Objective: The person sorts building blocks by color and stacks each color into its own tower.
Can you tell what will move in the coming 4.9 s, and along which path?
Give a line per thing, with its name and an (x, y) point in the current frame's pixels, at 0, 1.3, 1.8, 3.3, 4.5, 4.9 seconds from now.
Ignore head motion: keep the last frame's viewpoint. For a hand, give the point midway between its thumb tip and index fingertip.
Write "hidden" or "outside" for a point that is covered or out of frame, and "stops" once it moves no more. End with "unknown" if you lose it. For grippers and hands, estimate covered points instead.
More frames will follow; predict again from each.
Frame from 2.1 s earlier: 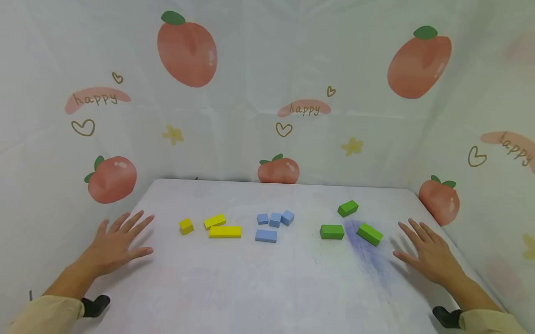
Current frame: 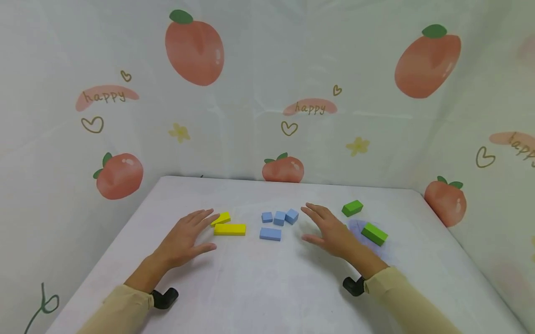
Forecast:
right hand: (300, 225) (252, 225) (244, 223) (241, 229) (241, 235) (241, 235)

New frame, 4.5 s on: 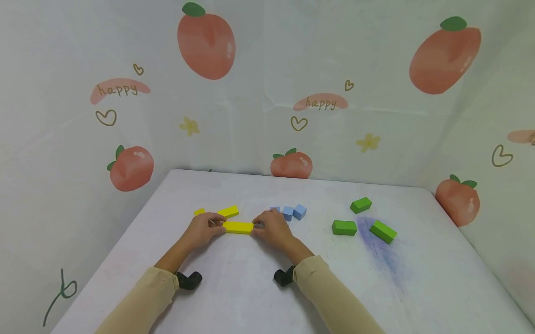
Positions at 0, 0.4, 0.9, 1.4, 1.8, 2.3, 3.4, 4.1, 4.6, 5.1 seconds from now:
medium yellow block: (228, 212) (228, 212) (228, 212) (228, 212) (228, 212) (228, 212) (228, 214) (232, 221) stops
left hand: (221, 227) (221, 227) (221, 224) (217, 214) (215, 217) (215, 217) (215, 216) (220, 221) stops

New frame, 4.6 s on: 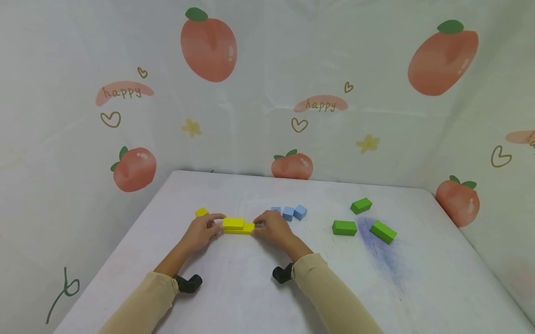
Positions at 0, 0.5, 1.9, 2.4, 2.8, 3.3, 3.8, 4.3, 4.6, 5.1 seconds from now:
yellow cube: (201, 213) (201, 213) (201, 213) (201, 213) (201, 213) (203, 214) (204, 214) (214, 212) (219, 214) (224, 218)
left hand: (221, 224) (220, 225) (203, 209) (198, 211) (196, 214) (195, 215) (196, 214) (205, 211) (211, 214) (216, 217)

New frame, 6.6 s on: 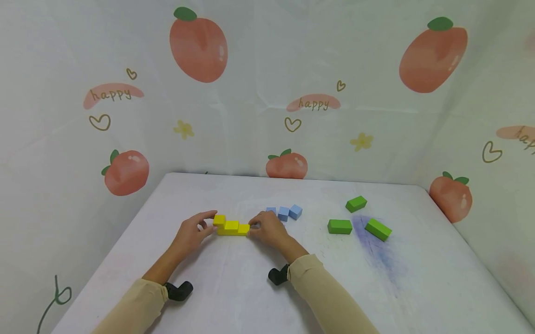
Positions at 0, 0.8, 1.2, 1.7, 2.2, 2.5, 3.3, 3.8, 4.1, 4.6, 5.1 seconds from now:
left hand: (212, 222) (213, 220) (215, 218) (234, 224) (253, 233) (261, 234) (264, 229) stops

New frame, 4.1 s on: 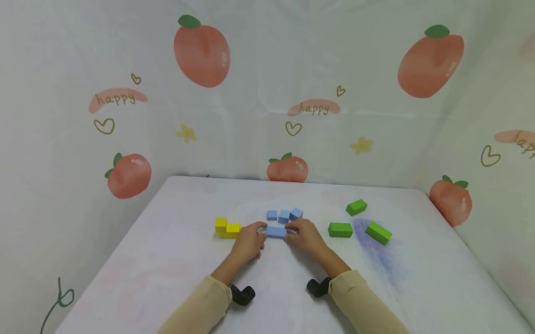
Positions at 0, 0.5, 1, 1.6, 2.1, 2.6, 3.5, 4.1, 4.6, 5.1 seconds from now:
light blue cube: (284, 216) (284, 216) (284, 216) (283, 217) (283, 217) (283, 218) (282, 226) stops
right hand: (282, 235) (283, 233) (286, 220) (285, 217) (284, 218) (284, 218) (282, 227) (282, 227) (288, 219) (297, 216)

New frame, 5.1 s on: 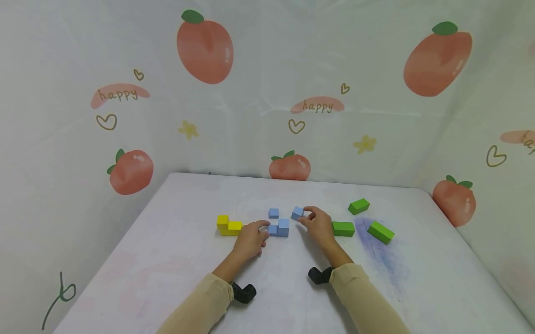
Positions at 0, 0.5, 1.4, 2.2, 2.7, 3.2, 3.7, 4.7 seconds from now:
light blue cube: (298, 213) (298, 214) (291, 212) (284, 219) stops
right hand: (299, 215) (299, 215) (293, 213) (286, 217) (285, 219) (289, 213) (292, 204) (278, 204)

